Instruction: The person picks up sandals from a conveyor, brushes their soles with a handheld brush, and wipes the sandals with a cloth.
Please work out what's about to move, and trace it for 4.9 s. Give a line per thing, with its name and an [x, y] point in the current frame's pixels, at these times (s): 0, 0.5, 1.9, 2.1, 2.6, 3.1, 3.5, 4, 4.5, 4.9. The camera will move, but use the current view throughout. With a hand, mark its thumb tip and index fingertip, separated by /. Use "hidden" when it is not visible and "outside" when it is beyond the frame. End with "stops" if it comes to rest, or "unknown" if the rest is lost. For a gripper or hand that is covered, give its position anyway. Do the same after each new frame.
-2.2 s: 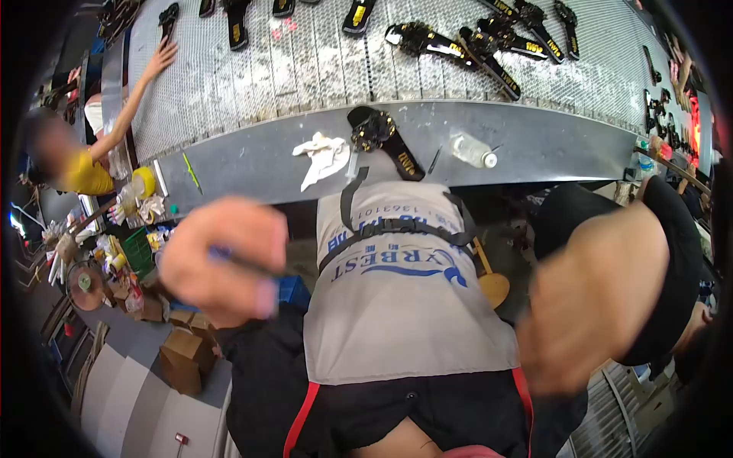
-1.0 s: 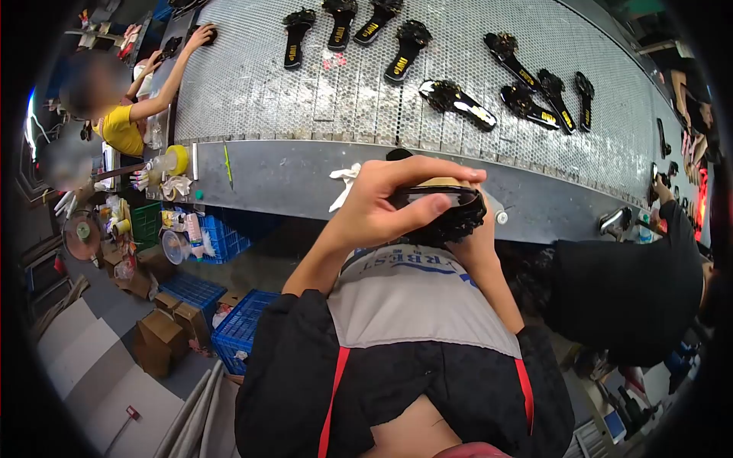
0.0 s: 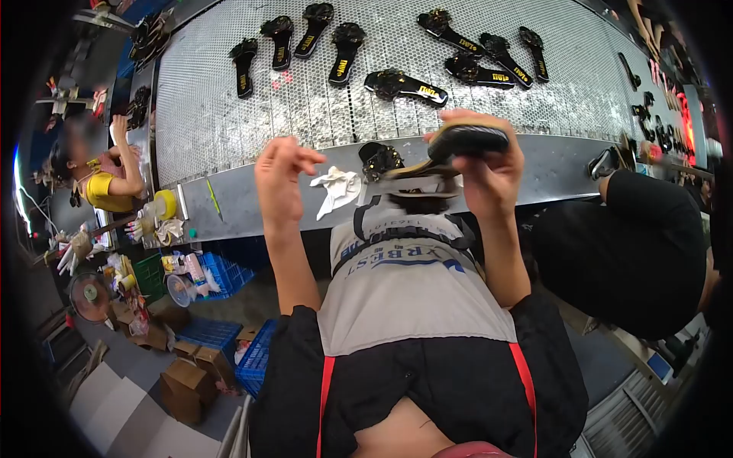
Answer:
black sandal with flower trim: [444, 166] [417, 153] [396, 165] [427, 195] [395, 190] [412, 30] [345, 10] stops
black sandal with flower trim: [447, 31] [447, 31] [447, 31] [447, 31] [447, 31] [447, 31] [440, 25] [443, 28] [445, 155] [404, 194]
left hand: [291, 143]/[301, 151] [432, 131]/[430, 104] [318, 110]/[401, 81] [441, 184]/[449, 141] [332, 140]/[373, 139] [341, 104]/[372, 116] [365, 98]/[393, 115] [379, 105]/[401, 118] [436, 121]/[411, 92] [368, 163]/[357, 146]
right hand: [442, 164]/[455, 126] [410, 143]/[412, 118] [411, 193]/[427, 153] [422, 200]/[440, 162] [446, 207]/[444, 177] [449, 48]/[443, 61] [455, 41]/[463, 32] [464, 41]/[470, 36] [476, 202]/[484, 192] [453, 221]/[442, 216]

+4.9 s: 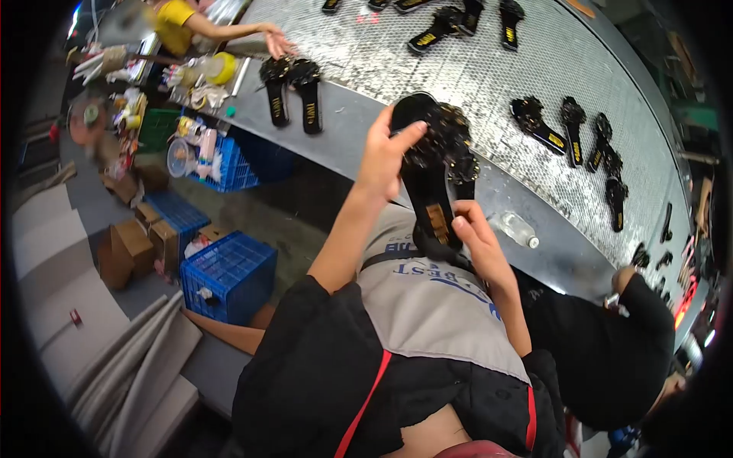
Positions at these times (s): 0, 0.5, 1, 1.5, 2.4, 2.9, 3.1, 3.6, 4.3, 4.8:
black sandal with flower trim: [429, 172] [365, 126] [362, 125] [363, 124] [394, 153] stops
black sandal with flower trim: [464, 177] [463, 181] [409, 142] [390, 141] [408, 152] stops
white cloth: [398, 167] [398, 167] [398, 167] [406, 169] [479, 188] [497, 249] [510, 248] [536, 287] [544, 277] [544, 280]
clear plastic bottle: [519, 230] [519, 230] [519, 230] [519, 230] [519, 230] [519, 230] [519, 230] [519, 230] [555, 256] [556, 251]
left hand: [420, 124]/[417, 106] [369, 138]/[345, 115] [365, 153]/[352, 138] [379, 164]/[364, 138] [479, 202]/[476, 192] [533, 227]/[529, 222] [539, 220]/[534, 217] [506, 305]/[507, 299] [494, 264]/[485, 261] [461, 266]/[454, 266]
right hand: [457, 218]/[450, 209] [456, 206]/[479, 186] [395, 169]/[419, 152] [419, 186]/[418, 178] [505, 207]/[499, 196] [537, 261]/[525, 256] [559, 268]/[549, 253] [566, 281]/[573, 277] [571, 279]/[568, 280] [574, 278]/[570, 274]

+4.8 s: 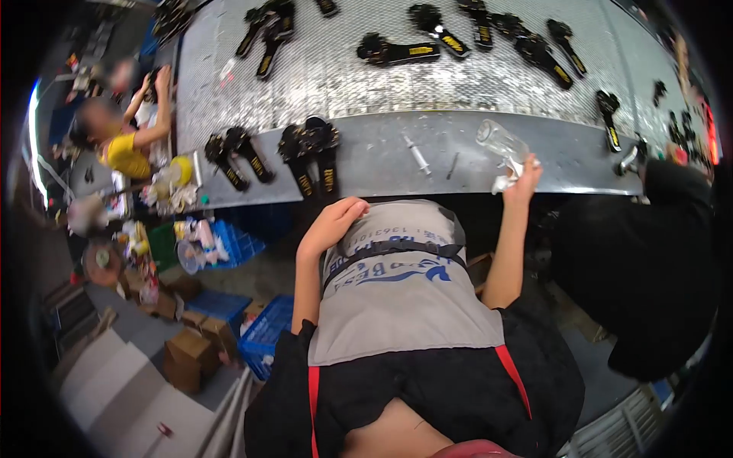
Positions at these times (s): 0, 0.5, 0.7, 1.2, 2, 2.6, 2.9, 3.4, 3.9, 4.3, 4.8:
black sandal with flower trim: [323, 155] [323, 155] [338, 151] [344, 154] [349, 154] stops
white cloth: [508, 177] [496, 158] [491, 170] [349, 154] [346, 158] [363, 146] [373, 160] [354, 154] [363, 162] [349, 164] [355, 163]
clear plastic bottle: [502, 143] [492, 151] [496, 152] [513, 155] stops
left hand: [361, 205]/[365, 210] [325, 187]/[317, 181] [341, 177]/[333, 168] [333, 178]/[341, 162] [335, 179]/[346, 163] [333, 175]/[341, 167] [366, 194]/[339, 178] [375, 193]/[341, 162] stops
right hand: [532, 154]/[528, 154] [493, 155]/[505, 146] [489, 160]/[500, 151] [365, 172]/[358, 160] [369, 171]/[356, 163] [383, 159]/[371, 149] [386, 170]/[376, 161] [376, 179]/[365, 165] [382, 176]/[374, 167] [375, 173]/[360, 166] [378, 163]/[359, 162]

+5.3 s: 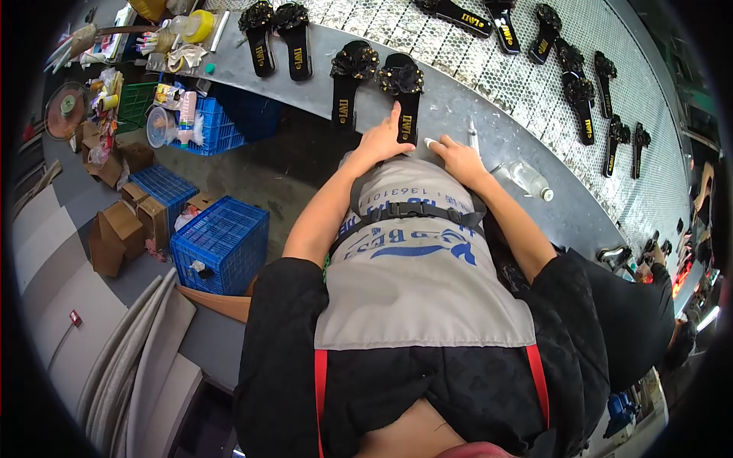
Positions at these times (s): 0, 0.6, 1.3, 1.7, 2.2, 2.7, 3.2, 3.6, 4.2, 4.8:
black sandal with flower trim: [404, 97] [406, 99] [408, 100] [410, 104] [412, 104] [429, 125] [453, 142] [451, 141] [450, 138] [461, 148]
white cloth: [429, 143] [419, 124] [421, 126] [426, 133] [426, 130] [490, 198] [563, 219] [571, 210] [588, 208] [567, 195]
clear plastic bottle: [527, 180] [527, 180] [527, 180] [527, 180] [527, 180] [527, 180] [532, 188] [539, 192] [573, 179] [580, 217]
left hand: [412, 150]/[394, 101] [414, 153]/[394, 104] [417, 155]/[397, 104] [419, 159]/[398, 107] [420, 162]/[402, 108] [432, 179]/[431, 145] [437, 143]/[468, 134] [441, 141]/[466, 130] [450, 156]/[443, 128] [466, 155]/[451, 124]
right hand: [444, 153]/[431, 143] [435, 142]/[422, 129] [434, 146]/[425, 134] [436, 147]/[428, 136] [437, 148]/[430, 140] [504, 206]/[498, 204] [559, 217]/[571, 221] [562, 206]/[572, 208] [600, 204]/[601, 204] [562, 193]/[569, 186]

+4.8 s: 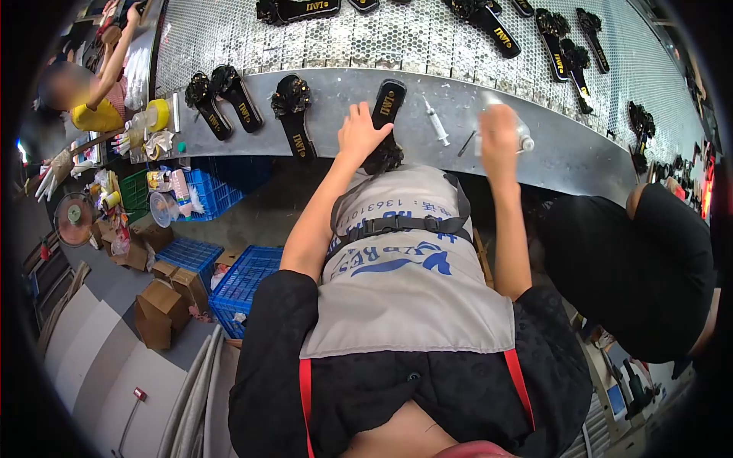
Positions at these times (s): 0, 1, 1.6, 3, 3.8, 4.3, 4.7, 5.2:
black sandal with flower trim: [384, 124] [401, 125] [396, 123] [395, 108] [390, 110] [386, 111] [393, 118] [399, 121]
white cloth: [490, 114] [512, 194] [513, 192] [413, 127] [412, 130] [411, 125] [406, 132] [436, 158]
clear plastic bottle: [517, 129] [501, 155] [503, 152] [514, 138] stops
left hand: [390, 127]/[366, 108] [389, 131]/[371, 109] [389, 131]/[371, 108] [390, 128]/[402, 79] [389, 129]/[401, 80] [387, 129]/[402, 80] [388, 121]/[393, 80] [395, 136]/[388, 137]
right hand: [484, 115]/[487, 105] [513, 184]/[520, 180] [507, 183]/[521, 180] [404, 137]/[405, 125] [405, 138]/[404, 123] [405, 138]/[404, 123] [415, 146]/[411, 135] [448, 150]/[442, 137]

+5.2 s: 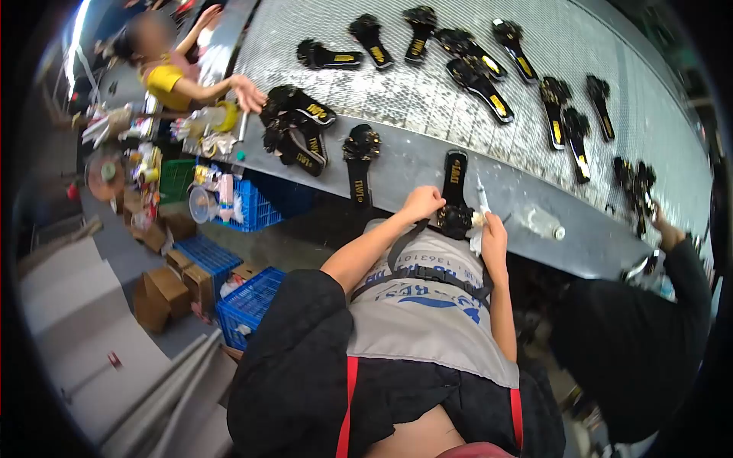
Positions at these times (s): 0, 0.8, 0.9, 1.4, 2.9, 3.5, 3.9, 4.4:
black sandal with flower trim: [360, 163] [360, 163] [360, 163] [385, 165] [417, 162] [414, 178] stops
black sandal with flower trim: [455, 192] outside outside outside hidden hidden hidden hidden
white cloth: [476, 229] [485, 231] [480, 232] [458, 221] [443, 168] [457, 195] [481, 225] [470, 201]
left hand: [444, 203]/[437, 202] [345, 34]/[350, 47] [350, 61]/[348, 71] [386, 159]/[359, 147] [413, 180]/[429, 151] [428, 168]/[402, 174] [430, 201]/[429, 182] [438, 198]/[455, 170]
right hand: [488, 224]/[485, 212] [492, 226]/[491, 211] [487, 225]/[485, 214] [452, 216]/[453, 210] [462, 180]/[450, 173] [464, 204]/[458, 190] [482, 224]/[484, 212] [459, 206]/[460, 193]

